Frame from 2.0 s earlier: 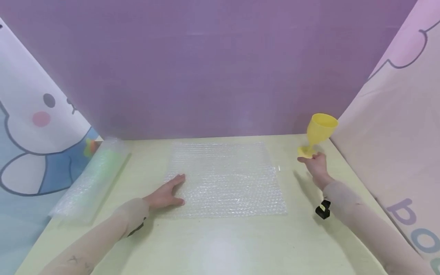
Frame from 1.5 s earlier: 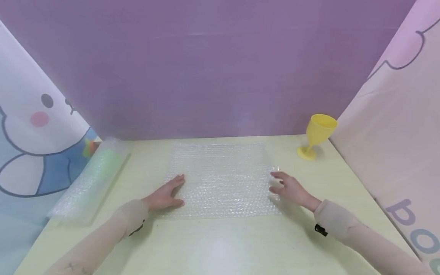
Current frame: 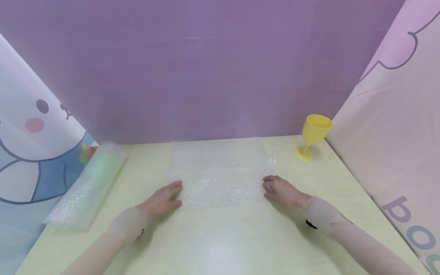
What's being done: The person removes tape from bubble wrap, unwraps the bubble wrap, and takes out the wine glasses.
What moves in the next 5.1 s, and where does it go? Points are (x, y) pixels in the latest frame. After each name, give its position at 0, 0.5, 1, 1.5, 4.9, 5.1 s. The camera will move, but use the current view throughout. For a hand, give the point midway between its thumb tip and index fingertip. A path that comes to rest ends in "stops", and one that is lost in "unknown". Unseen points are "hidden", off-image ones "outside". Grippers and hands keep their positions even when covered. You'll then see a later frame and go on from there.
clear bubble wrap sheet: (89, 186) (89, 186) (89, 186) (89, 186) hidden (108, 184)
green plastic wine glass: (96, 176) (96, 176) (96, 176) (96, 176) hidden (111, 174)
right hand: (263, 192) (262, 187) (261, 187) (261, 186) (254, 185) (254, 185)

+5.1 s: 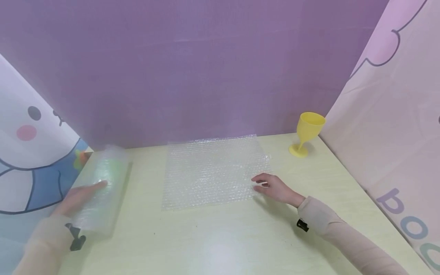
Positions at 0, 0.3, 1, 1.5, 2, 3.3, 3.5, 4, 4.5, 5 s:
clear bubble wrap sheet: (104, 189) (114, 187) (153, 182) (184, 188) (205, 188) (226, 189) stops
green plastic wine glass: (107, 180) (117, 177) (155, 172) (185, 177) (204, 178) (223, 177) stops
left hand: (96, 183) (104, 178) (143, 177) (174, 185) (196, 185) (213, 182) (215, 182) (216, 183) (213, 178) (221, 174)
right hand: (252, 184) (252, 185) (249, 186) (237, 187) (221, 188) (233, 183) (235, 183) unknown

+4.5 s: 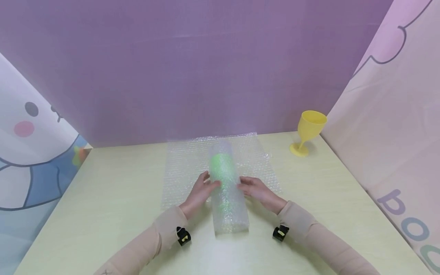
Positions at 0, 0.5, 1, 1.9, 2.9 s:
left hand: (213, 176) (220, 173) (222, 174) (225, 175) unknown
right hand: (235, 183) (236, 183) (238, 182) (221, 178) unknown

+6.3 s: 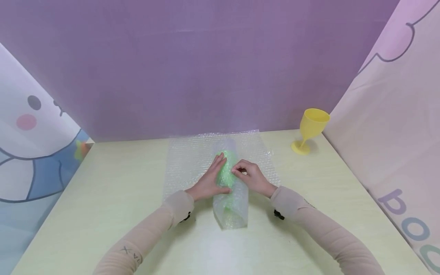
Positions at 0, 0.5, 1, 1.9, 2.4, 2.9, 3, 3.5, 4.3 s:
clear bubble wrap sheet: (230, 185) (230, 185) (230, 185) (230, 185) (232, 186) (237, 186) stops
right hand: (230, 172) (232, 172) (233, 171) (234, 170) (243, 171) (253, 171) (255, 172) (265, 174) (251, 177)

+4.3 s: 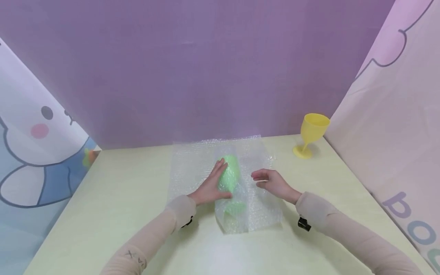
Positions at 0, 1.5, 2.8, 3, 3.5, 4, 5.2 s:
clear bubble wrap sheet: (241, 191) (243, 192) (241, 191) (239, 191) (236, 191) (233, 191) (227, 191)
green plastic wine glass: (231, 180) (229, 179) (223, 180) (219, 180) (213, 181) (209, 181) (208, 181)
left hand: (229, 179) (229, 180) (230, 211) (225, 211) (211, 210) (200, 213) (176, 215)
right hand: (253, 180) (257, 189) stops

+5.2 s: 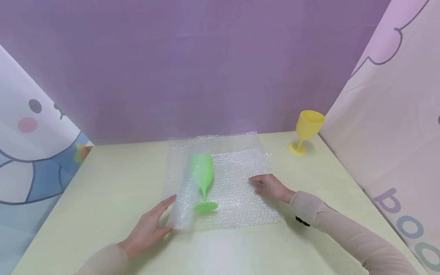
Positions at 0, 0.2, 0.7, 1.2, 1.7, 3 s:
clear bubble wrap sheet: (223, 188) (222, 188) (220, 188) (218, 188) (215, 188) (213, 190)
left hand: (171, 212) (167, 212) (161, 214) (159, 214) (152, 213) (144, 206)

